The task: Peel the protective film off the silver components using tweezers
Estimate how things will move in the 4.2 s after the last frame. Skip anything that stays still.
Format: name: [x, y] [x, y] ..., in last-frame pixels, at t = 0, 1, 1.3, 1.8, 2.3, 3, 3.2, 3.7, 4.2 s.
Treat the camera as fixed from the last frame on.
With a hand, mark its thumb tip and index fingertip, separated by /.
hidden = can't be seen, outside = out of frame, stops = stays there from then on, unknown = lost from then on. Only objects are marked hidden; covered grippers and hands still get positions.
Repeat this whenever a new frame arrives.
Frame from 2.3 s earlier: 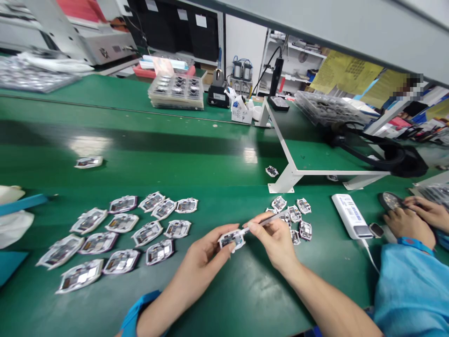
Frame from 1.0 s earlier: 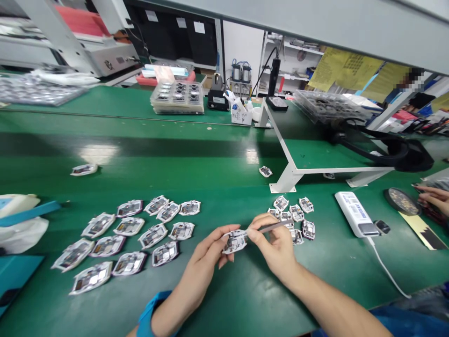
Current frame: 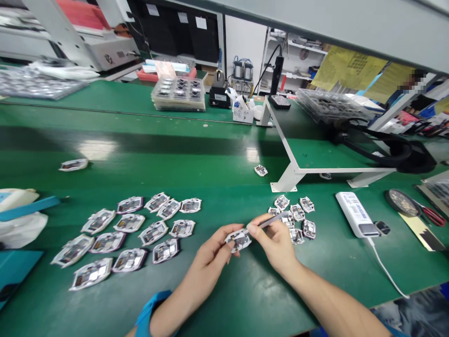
metal tweezers: [265, 223] [265, 224] [264, 226] [268, 223] [264, 229] [268, 240] [268, 234] stops
silver component: [239, 240] [236, 239] [236, 240] [235, 240] [233, 245] stops
left hand: [238, 239]/[243, 230] [237, 240]/[242, 227] [238, 240]/[242, 229] [232, 228]/[240, 230] [234, 229]/[238, 235] [234, 232]/[237, 239] stops
right hand: [248, 226]/[249, 228] [247, 227]/[249, 230] [246, 227]/[247, 230] [249, 225]/[251, 222] [245, 234]/[246, 232] [246, 244]/[244, 244] [247, 237]/[247, 237] stops

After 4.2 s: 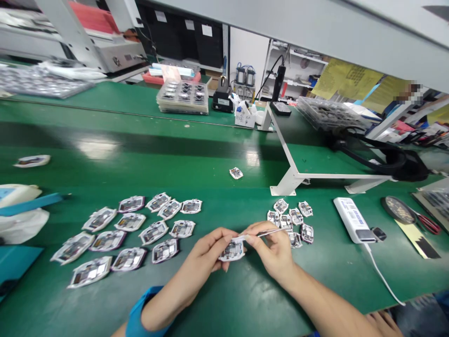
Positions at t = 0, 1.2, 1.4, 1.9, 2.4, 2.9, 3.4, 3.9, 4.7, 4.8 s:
metal tweezers: [266, 233] [264, 234] [262, 232] [261, 234] [263, 230] [266, 235] [268, 237] [268, 229] [248, 230] [248, 230]
silver component: [232, 249] [233, 247] [238, 245] [235, 246] [249, 242] [245, 245] [244, 249] [246, 239] [200, 191] [195, 186]
silver component: [236, 173] [236, 173] [236, 173] [236, 173] [236, 173] [236, 173] [236, 173] [236, 173] [236, 173] [223, 166]
left hand: [238, 234]/[239, 243] [238, 233]/[238, 242] [241, 233]/[239, 240] [239, 234]/[238, 242] [240, 231]/[240, 236] [241, 238]/[242, 237] [238, 234]/[241, 236] [242, 246]/[235, 232] [208, 172]/[204, 161] [211, 177]/[208, 166]
right hand: [247, 237]/[246, 237] [246, 237]/[244, 239] [246, 234]/[246, 233] [246, 235]/[246, 237] [248, 232]/[248, 231] [246, 236]/[245, 238] [247, 238]/[246, 237] [252, 228]/[249, 228] [235, 236]/[237, 231] [235, 236]/[237, 232]

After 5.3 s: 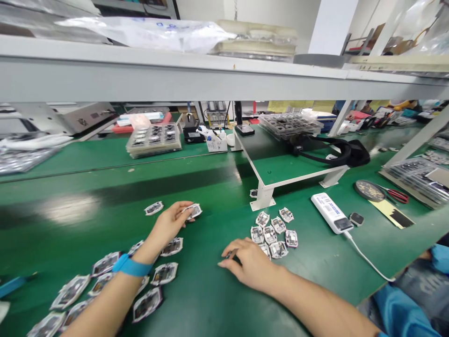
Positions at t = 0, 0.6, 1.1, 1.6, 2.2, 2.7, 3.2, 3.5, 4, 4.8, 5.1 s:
metal tweezers: [231, 255] [243, 241] [235, 258] [239, 249] [237, 262] [239, 245] [240, 244] [240, 244] [241, 244] [243, 245] [243, 247]
silver component: [194, 211] [199, 262] [192, 268] [207, 273] [200, 272] [200, 273] [203, 269] stops
left hand: [200, 208]/[195, 207] [206, 259]/[212, 242] [206, 262]/[218, 250] [224, 276]/[230, 260] [221, 271]/[226, 258] [215, 265]/[223, 259] [219, 268]/[222, 257] [218, 269]/[223, 258] [213, 267]/[223, 256] [217, 265]/[223, 260] [219, 263]/[222, 260]
right hand: [218, 265]/[221, 263] [228, 246]/[229, 243] [215, 270]/[216, 267] [222, 258]/[222, 254] [213, 273]/[212, 272] [220, 256]/[225, 257] [222, 252]/[225, 253] [222, 253]/[225, 254] [223, 250]/[226, 252] [223, 252]/[226, 256] [223, 254]/[224, 257]

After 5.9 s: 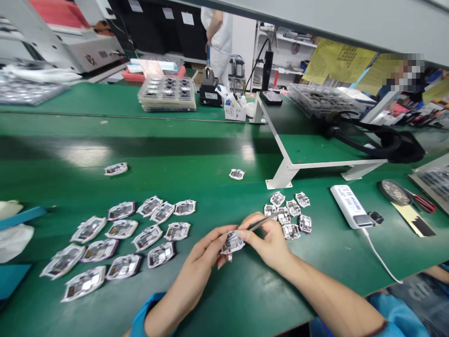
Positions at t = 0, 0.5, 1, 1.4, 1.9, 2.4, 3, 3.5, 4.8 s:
left hand: [231, 232]/[237, 231] [231, 235]/[238, 231] [233, 239]/[240, 233] [236, 242]/[241, 230] [236, 242]/[241, 231] [235, 241]/[239, 229] [234, 242]/[237, 228] [228, 232]/[235, 226] [230, 230]/[234, 236]
right hand: [237, 232]/[239, 231] [240, 226]/[242, 227] [240, 224]/[241, 228] [239, 224]/[242, 226] [238, 225]/[244, 226] [238, 226]/[248, 226] [241, 228]/[248, 228] [247, 220]/[250, 216] [236, 237]/[237, 237]

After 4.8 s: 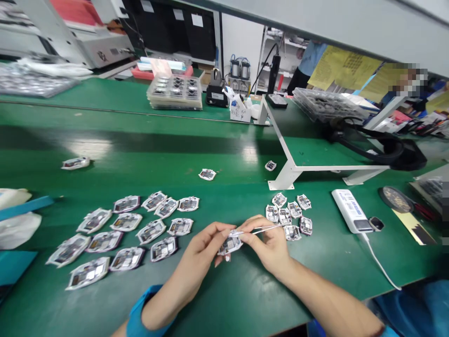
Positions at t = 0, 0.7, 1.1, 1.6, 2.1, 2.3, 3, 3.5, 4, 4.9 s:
metal tweezers: [261, 230] [267, 255] [266, 241] [261, 234] [260, 229] [260, 231] [261, 235] [264, 240] [261, 230] [269, 231]
left hand: [234, 227]/[237, 233] [236, 231]/[236, 239] [237, 231]/[238, 237] [240, 236]/[239, 245] [241, 232]/[238, 243] [239, 231]/[238, 243] [236, 232]/[238, 240] [236, 230]/[239, 237] [238, 235]/[241, 236] [241, 257]/[241, 232]
right hand: [240, 234]/[241, 234] [239, 253]/[232, 254] [241, 242]/[238, 245] [240, 238]/[239, 240] [242, 232]/[242, 233] [241, 236]/[241, 237] [243, 237]/[242, 238] [242, 240]/[239, 241] [244, 232]/[244, 232] [244, 232]/[243, 234]

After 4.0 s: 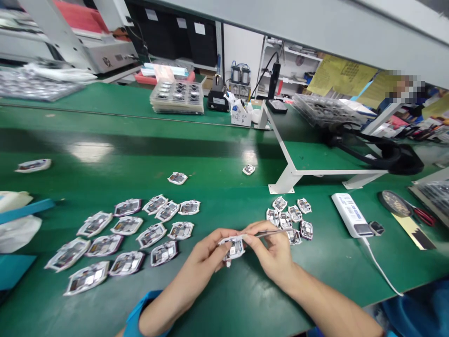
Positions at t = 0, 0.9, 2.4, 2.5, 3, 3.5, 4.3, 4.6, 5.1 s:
metal tweezers: [262, 234] [270, 235] [257, 241] [257, 237] [271, 223] [262, 240] [261, 239] [265, 224] [263, 224]
silver component: [232, 247] [244, 249] [190, 169] stops
silver component: [177, 178] [177, 178] hidden [167, 179] [242, 232] [236, 232] [234, 238] [239, 237] [239, 236]
left hand: [239, 239]/[242, 240] [242, 261]/[243, 236] unknown
right hand: [245, 236]/[246, 236] [246, 236]/[245, 238] [241, 243]/[241, 240] [243, 239]/[242, 236] [250, 226]/[251, 223] [238, 245]/[240, 244] [238, 239]/[238, 242] [249, 226]/[249, 228] [247, 225]/[248, 227]

